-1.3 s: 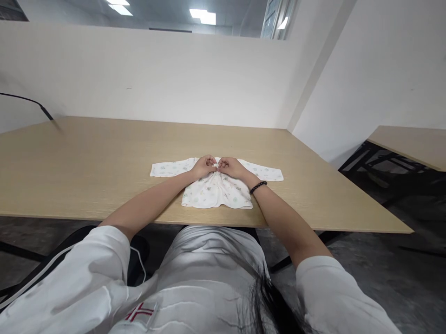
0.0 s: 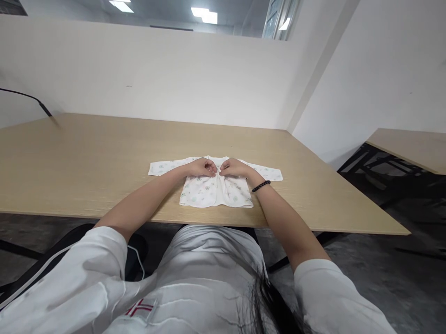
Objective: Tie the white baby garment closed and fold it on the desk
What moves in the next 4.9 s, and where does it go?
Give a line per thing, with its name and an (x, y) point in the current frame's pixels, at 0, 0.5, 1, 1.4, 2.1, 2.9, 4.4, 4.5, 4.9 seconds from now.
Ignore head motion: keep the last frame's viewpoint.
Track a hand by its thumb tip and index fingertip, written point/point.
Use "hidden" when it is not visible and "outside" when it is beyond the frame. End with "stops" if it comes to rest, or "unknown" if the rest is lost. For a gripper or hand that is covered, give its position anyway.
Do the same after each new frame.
left hand: (217, 178)/(217, 175) (217, 176)/(213, 177) (217, 176)/(211, 176) (217, 174)/(211, 177) (215, 177)/(212, 174) (216, 191)/(211, 188) (216, 189)/(211, 186) (216, 189)/(211, 185) (190, 168)/(183, 163)
right hand: (223, 177)/(223, 176) (221, 176)/(221, 177) (219, 176)/(219, 176) (217, 176)/(220, 176) (216, 178)/(221, 173) (221, 187)/(222, 188) (221, 189)/(220, 187) (221, 188)/(221, 186) (253, 169)/(254, 168)

